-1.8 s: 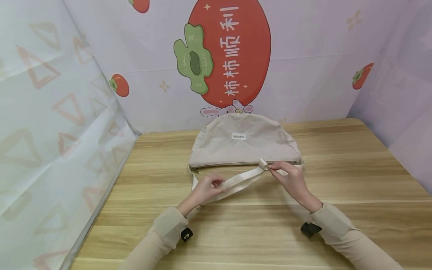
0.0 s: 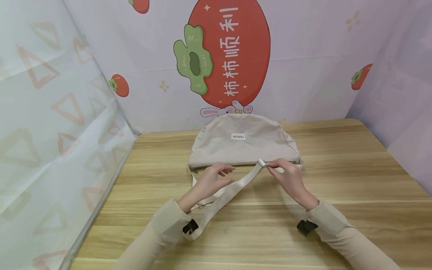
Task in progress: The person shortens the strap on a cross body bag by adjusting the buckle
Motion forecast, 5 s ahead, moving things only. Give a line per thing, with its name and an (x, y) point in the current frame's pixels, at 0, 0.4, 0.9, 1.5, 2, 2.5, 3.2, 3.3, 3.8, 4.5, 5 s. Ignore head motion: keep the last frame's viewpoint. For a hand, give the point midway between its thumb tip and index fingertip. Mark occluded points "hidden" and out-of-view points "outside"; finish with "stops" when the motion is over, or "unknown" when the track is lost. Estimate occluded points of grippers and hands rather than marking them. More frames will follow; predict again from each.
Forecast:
left hand: (235, 175) (251, 170) (261, 164) stops

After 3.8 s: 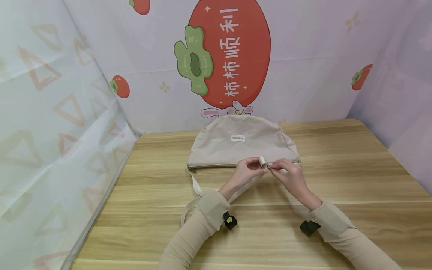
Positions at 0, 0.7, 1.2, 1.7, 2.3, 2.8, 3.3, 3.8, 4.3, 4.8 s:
right hand: (273, 169) (278, 171) (277, 170) (273, 171) (273, 172) (279, 172) (282, 173) (277, 173) stops

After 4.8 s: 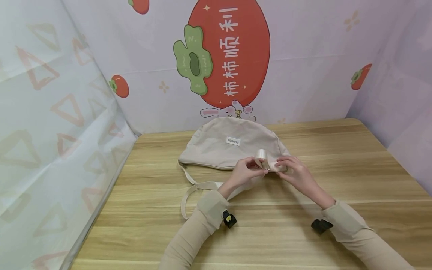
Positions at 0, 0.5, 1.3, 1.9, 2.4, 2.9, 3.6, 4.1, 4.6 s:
left hand: (267, 167) (268, 168) (269, 169) (265, 170) (253, 176) (235, 180) (223, 182) (215, 182) (216, 184)

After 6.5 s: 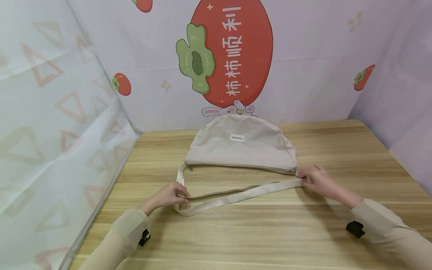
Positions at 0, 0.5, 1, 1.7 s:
beige crossbody bag with adjustable strap: (241, 148) (249, 148) stops
right hand: (301, 183) (313, 177) (315, 177) (317, 178)

